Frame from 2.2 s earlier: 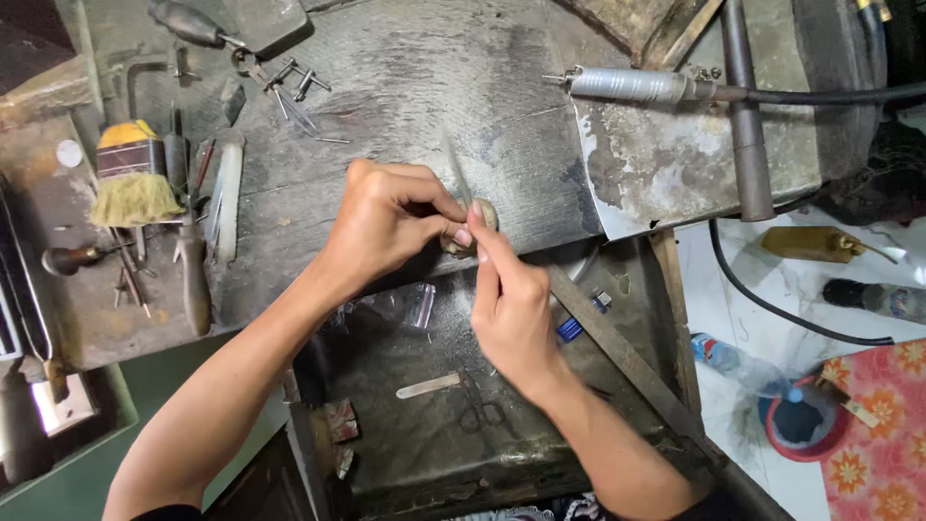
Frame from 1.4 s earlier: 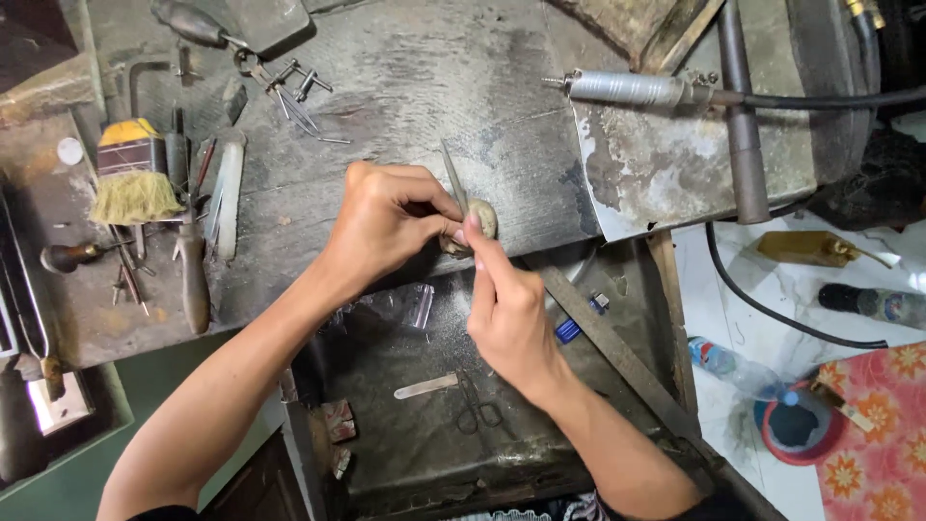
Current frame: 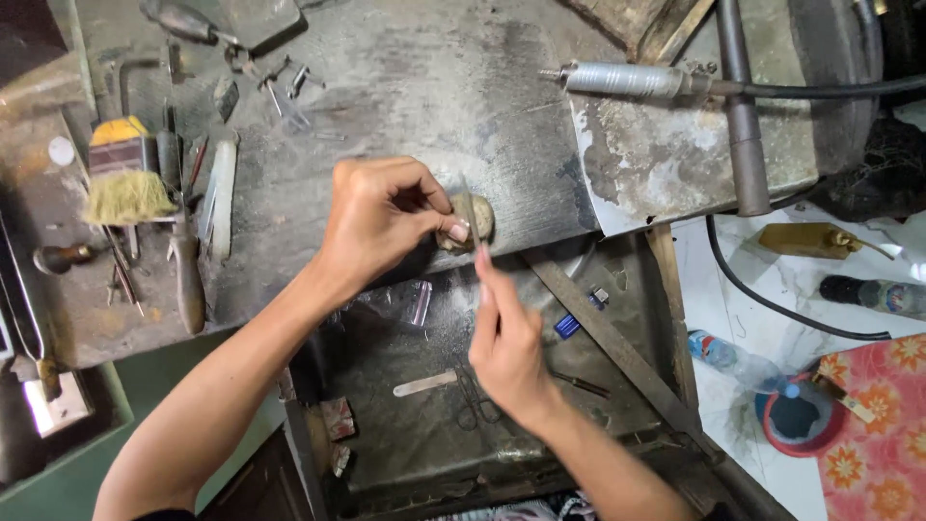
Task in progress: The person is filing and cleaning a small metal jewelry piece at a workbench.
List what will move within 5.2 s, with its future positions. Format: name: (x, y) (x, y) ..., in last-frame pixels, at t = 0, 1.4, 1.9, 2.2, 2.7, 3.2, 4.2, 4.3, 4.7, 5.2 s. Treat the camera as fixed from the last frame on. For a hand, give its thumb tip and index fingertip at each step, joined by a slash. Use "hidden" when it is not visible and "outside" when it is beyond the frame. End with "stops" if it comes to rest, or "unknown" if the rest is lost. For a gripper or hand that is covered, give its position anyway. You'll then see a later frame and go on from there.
slim metal needle file: (473, 232) (491, 220) (496, 229) (496, 233) (490, 234) (472, 274) (463, 205) (472, 252) (470, 261) (466, 250)
left hand: (469, 230)/(447, 214) (463, 223)/(465, 217) (469, 229)/(451, 227) (470, 227)/(462, 225) (454, 237)/(447, 214) (451, 230)/(450, 212) (456, 229)/(447, 196) (455, 222)/(450, 206) stops
right hand: (483, 286)/(466, 258) (513, 275)/(501, 237) (524, 283)/(517, 243) (520, 286)/(512, 245) (514, 290)/(502, 254) (470, 341)/(468, 306) (473, 262)/(455, 243) (466, 318)/(462, 289) (461, 327)/(461, 295) (460, 309)/(454, 285)

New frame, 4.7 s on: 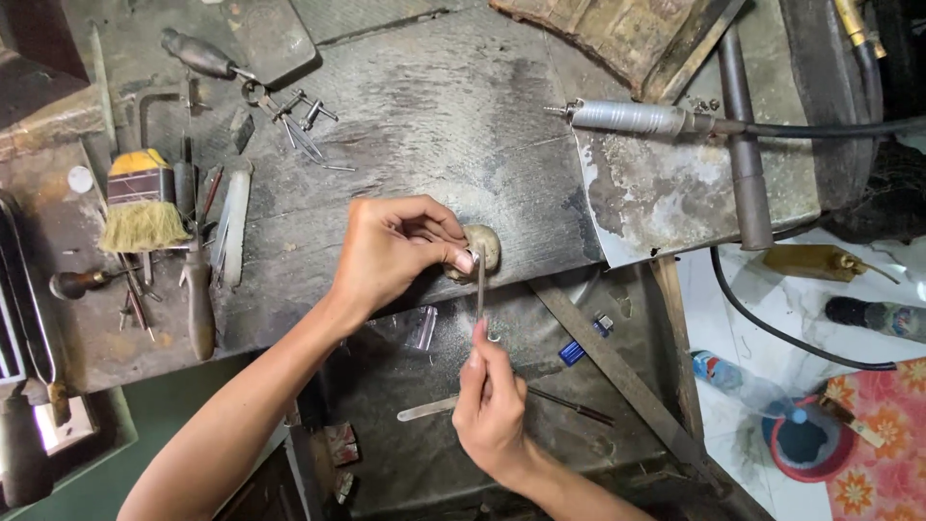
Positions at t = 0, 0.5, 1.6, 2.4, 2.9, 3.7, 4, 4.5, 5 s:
slim metal needle file: (480, 294) (476, 283) (480, 296) (481, 298) (479, 264) (479, 234) (477, 236) (478, 300) (477, 250)
right hand: (470, 359)/(471, 328) (469, 341)/(464, 317) (472, 356)/(471, 328) (472, 363)/(473, 331) (480, 320)/(469, 299) (484, 313)/(467, 291) (478, 310)/(471, 288) (470, 366)/(466, 342) (478, 317)/(464, 293)

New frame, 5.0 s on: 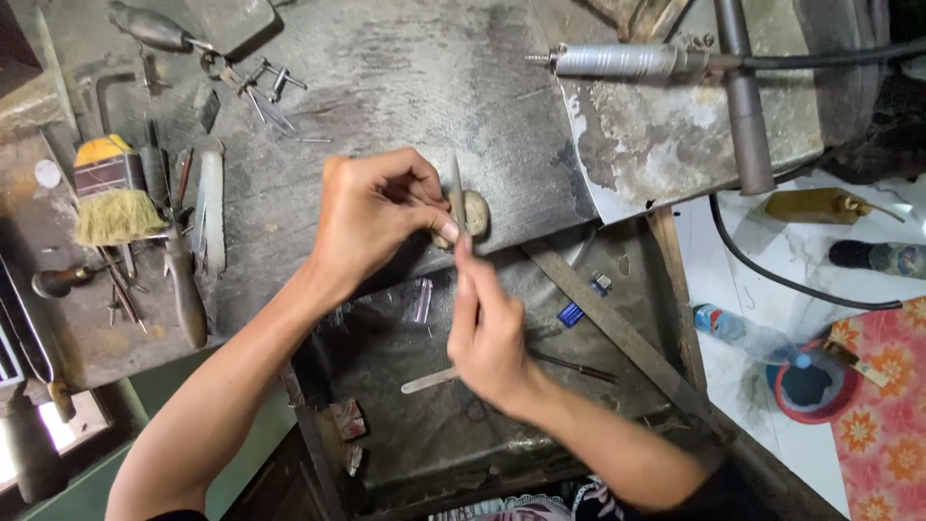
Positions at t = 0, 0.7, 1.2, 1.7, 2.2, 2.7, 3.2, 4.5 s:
slim metal needle file: (459, 207) (460, 242) (452, 203) (467, 260) (454, 196) (466, 236) (464, 236) (513, 231)
small silver ring: (454, 226) (451, 228) (452, 225) (457, 220) (449, 226) (456, 217) (454, 221) (475, 271)
left hand: (460, 229)/(437, 201) (466, 232)/(438, 203) (456, 215)/(435, 194) (452, 218)/(434, 189) (471, 220)/(438, 194) (469, 221)/(434, 197) (469, 228)/(434, 198) (484, 282)/(465, 270)
right hand: (464, 277)/(449, 254) (462, 306)/(447, 282) (466, 279)/(455, 238) (466, 328)/(463, 293) (460, 262)/(444, 237) (472, 300)/(457, 271) (474, 299)/(454, 269) (489, 277)/(483, 272)

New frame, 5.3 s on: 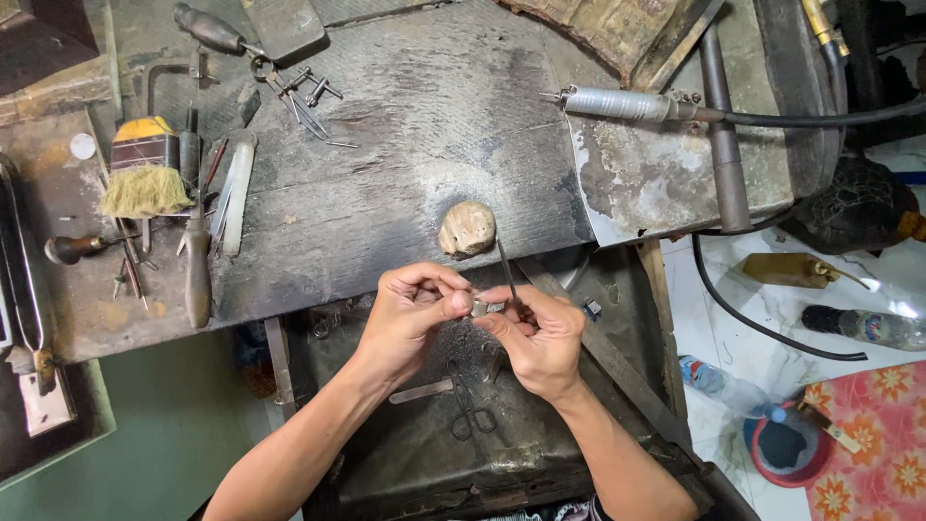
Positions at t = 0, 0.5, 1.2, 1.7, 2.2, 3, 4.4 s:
slim metal needle file: (508, 275) (522, 267) (526, 282) (514, 266) (530, 250) (533, 236) (475, 280)
small silver ring: (477, 305) (484, 311) (483, 297) (480, 292) (481, 294) (471, 285) (466, 242)
left hand: (472, 298)/(462, 283) (468, 299)/(462, 284) (489, 313)/(476, 287) (482, 302)/(470, 281) (484, 300)/(488, 282) (481, 296)/(473, 290) (463, 246)/(462, 235)
right hand: (475, 313)/(482, 299) (481, 320)/(487, 303) (477, 309)/(489, 292) (484, 311)/(485, 302) (487, 299)/(497, 288) (523, 279)/(506, 270) (468, 338)/(467, 312)

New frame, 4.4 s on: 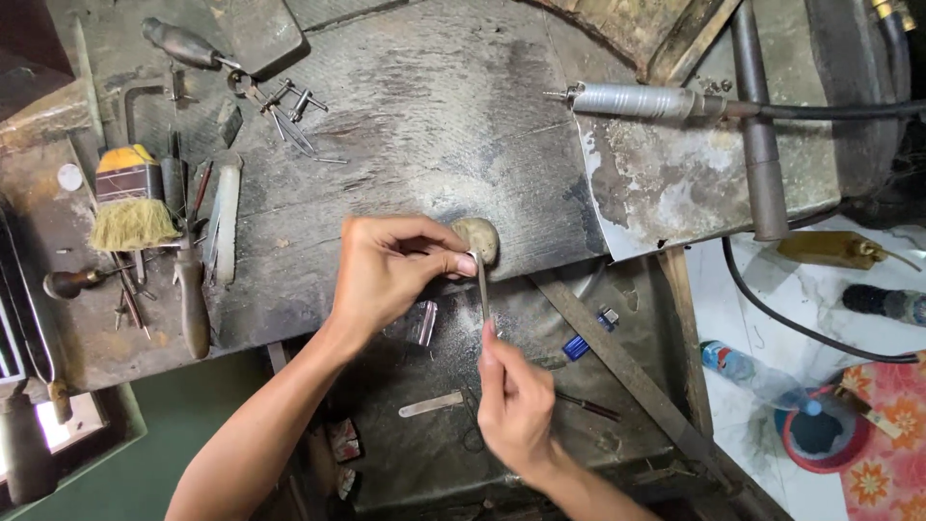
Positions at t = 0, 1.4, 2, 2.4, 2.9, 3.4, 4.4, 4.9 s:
slim metal needle file: (483, 294) (469, 234) (484, 298) (486, 299) (480, 276) (463, 243) (487, 299) (488, 285)
left hand: (469, 263)/(467, 252) (471, 267)/(466, 250) (466, 264)/(466, 250) (467, 260)/(468, 249) (466, 262)/(469, 253) (466, 260)/(456, 243) (472, 263)/(449, 236) (473, 259)/(452, 236)
right hand: (477, 357)/(476, 329) (481, 292)/(462, 286) (479, 358)/(473, 336) (484, 363)/(481, 337) (481, 336)/(472, 319) (481, 307)/(469, 282) (484, 363)/(481, 340) (485, 349)/(476, 335)

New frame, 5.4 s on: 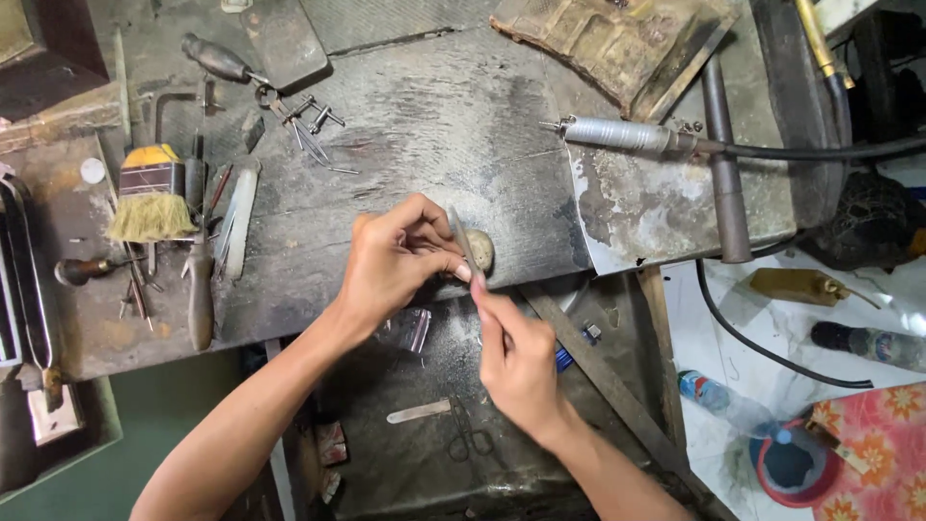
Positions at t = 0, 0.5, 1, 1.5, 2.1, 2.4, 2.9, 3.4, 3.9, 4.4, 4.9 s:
slim metal needle file: (467, 253) (464, 247) (483, 268) (485, 298) (465, 237) (485, 284) (474, 246) (475, 226) (480, 287) (483, 280) (530, 208)
left hand: (466, 264)/(446, 242) (466, 263)/(450, 238) (465, 260)/(444, 235) (467, 265)/(444, 236) (465, 258)/(444, 233) (471, 265)/(445, 236) (470, 265)/(439, 221) (470, 264)/(439, 222) (464, 260)/(439, 230) (472, 260)/(442, 218) (480, 273)/(473, 265)
right hand: (479, 314)/(467, 291) (476, 310)/(466, 289) (485, 335)/(478, 312) (485, 364)/(481, 336) (483, 300)/(467, 271) (487, 340)/(477, 324) (478, 300)/(466, 285) (483, 285)/(467, 267) (470, 345)/(467, 319) (477, 332)/(460, 333) (547, 239)/(534, 218)

